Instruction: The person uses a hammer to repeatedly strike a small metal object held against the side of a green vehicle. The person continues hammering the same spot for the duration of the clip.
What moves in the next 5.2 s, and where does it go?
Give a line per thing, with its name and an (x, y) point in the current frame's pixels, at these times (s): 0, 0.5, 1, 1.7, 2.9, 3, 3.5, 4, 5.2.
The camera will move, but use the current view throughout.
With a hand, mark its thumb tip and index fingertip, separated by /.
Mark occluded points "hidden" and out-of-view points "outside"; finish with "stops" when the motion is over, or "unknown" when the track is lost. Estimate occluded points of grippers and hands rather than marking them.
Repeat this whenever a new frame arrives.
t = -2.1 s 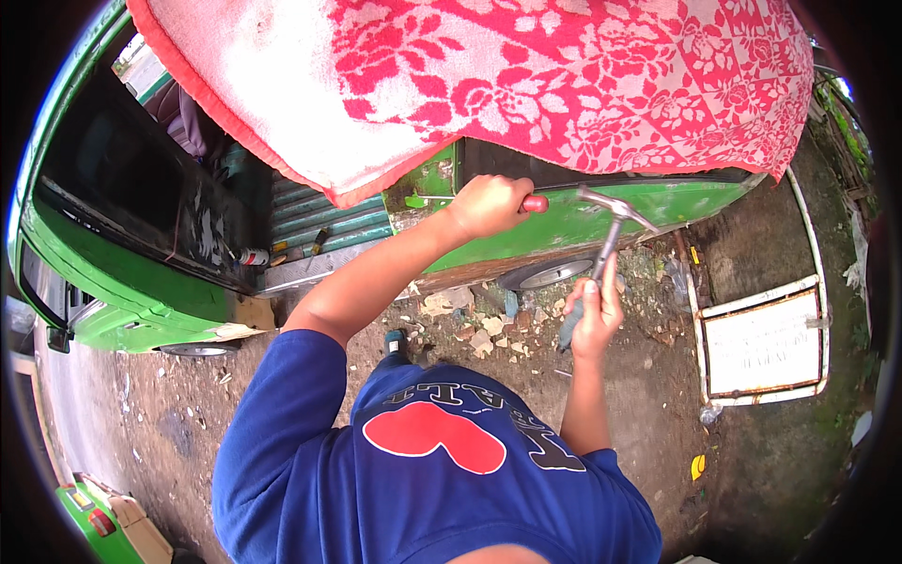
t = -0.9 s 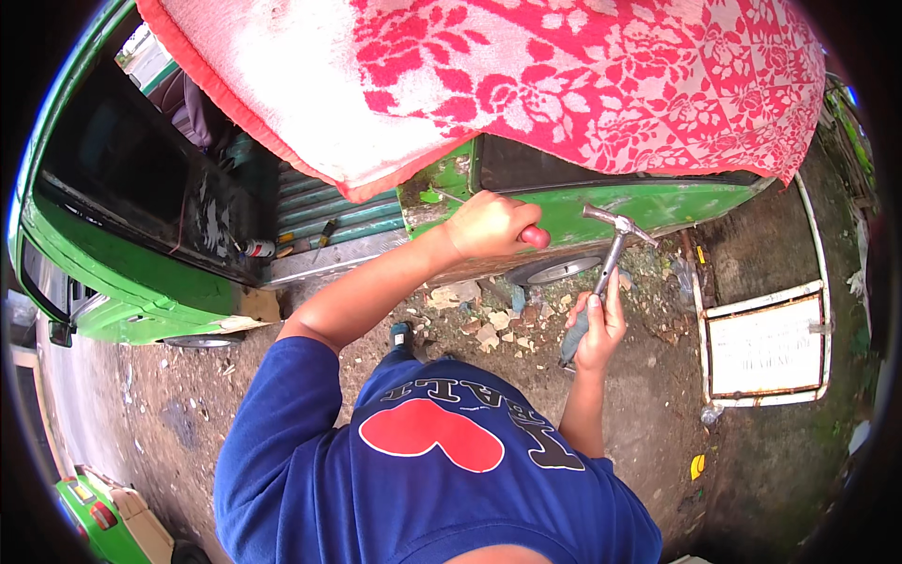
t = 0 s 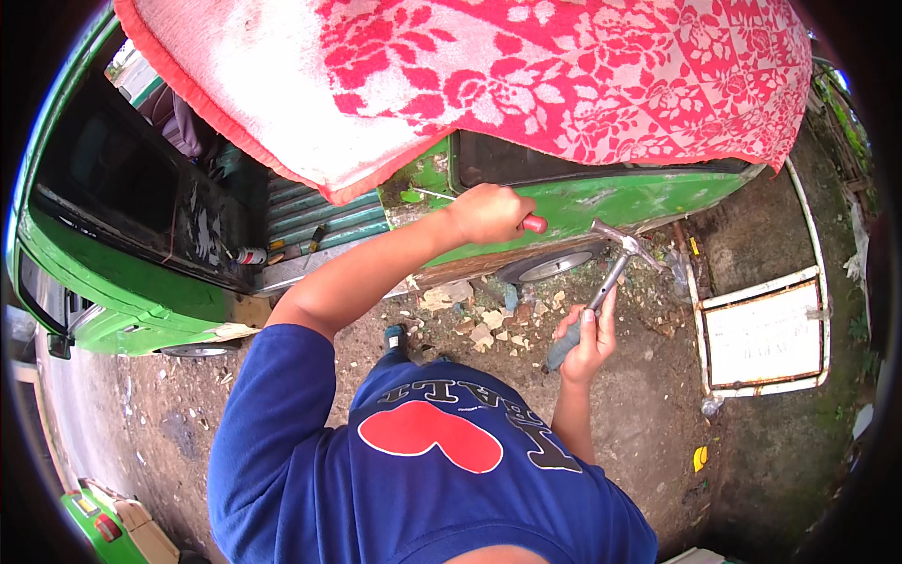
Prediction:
metal hammer with gray grip: (605, 289) (601, 284) (596, 279) (589, 281) (590, 280) (592, 283) (557, 289) (570, 288) (549, 278)
red-handled screwdriver: (498, 213) (496, 208) (471, 223) (473, 220) (487, 211) (487, 211) (478, 210) (447, 242) (364, 245)
left hand: (522, 228)/(514, 219) (521, 223)/(515, 213) (505, 231)/(486, 225) (506, 228)/(492, 220) (512, 227)/(505, 218) (511, 226)/(506, 217) (506, 225)/(497, 216) (478, 262)/(469, 251) (404, 241)/(382, 241)
right hand: (583, 310)/(602, 281) (577, 306)/(596, 276) (585, 301)/(603, 270) (578, 305)/(594, 274) (577, 307)/(594, 275) (579, 310)/(596, 279) (552, 314)/(566, 282) (559, 315)/(574, 282) (543, 312)/(553, 275)

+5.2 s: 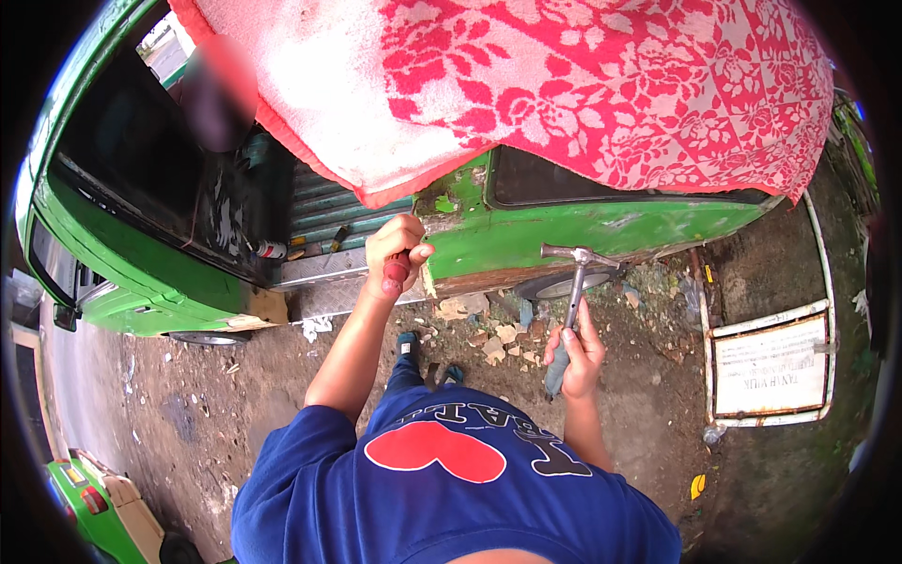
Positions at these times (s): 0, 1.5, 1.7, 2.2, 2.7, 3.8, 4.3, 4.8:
metal hammer with gray grip: (575, 299) (573, 328) (599, 331) (634, 307) hidden (633, 268) (640, 262) (635, 250)
red-handled screwdriver: (400, 251) (449, 250) (481, 249) (518, 220) (511, 219) (528, 192) (524, 183) (524, 177)
left hand: (441, 251)/(417, 248) (495, 276)/(463, 250) (527, 280)/(491, 257) (563, 238)/(531, 223) (558, 230)/(528, 221) (562, 188)/(554, 183) (560, 180)/(548, 176) (563, 178)/(550, 174)
right hand: (566, 332)/(578, 296) (558, 357)/(582, 321) (586, 356)/(609, 323) (626, 332)/(638, 302) unknown

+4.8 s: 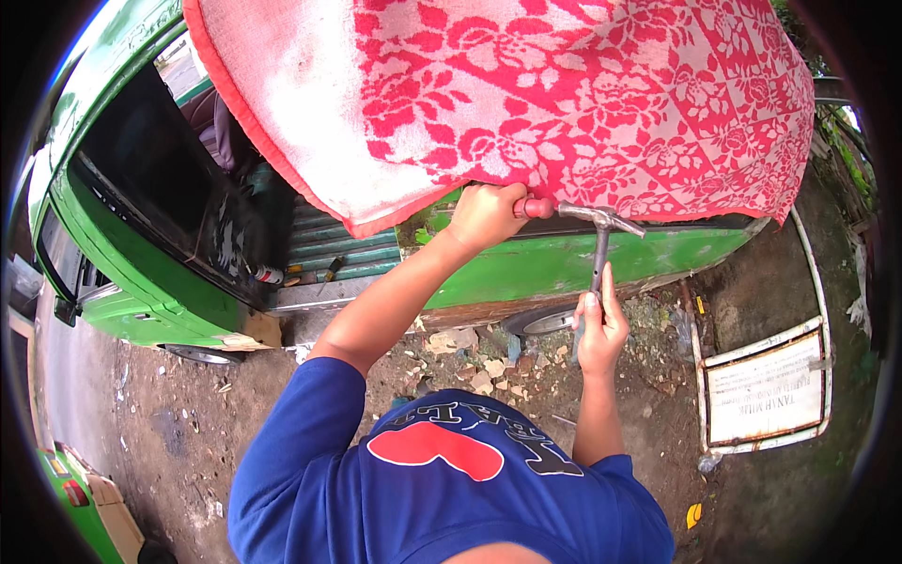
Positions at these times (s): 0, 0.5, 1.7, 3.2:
metal hammer with gray grip: (598, 274) (597, 279) (628, 285) (612, 289)
red-handled screwdriver: (493, 210) (496, 225) (494, 221) (490, 231)
left hand: (530, 209)/(518, 207) (527, 226)/(522, 220) (525, 222)/(519, 216) (526, 231)/(512, 230)
right hand: (595, 297)/(609, 266) (597, 303)/(611, 272) (613, 308)/(634, 276) (600, 315)/(617, 282)

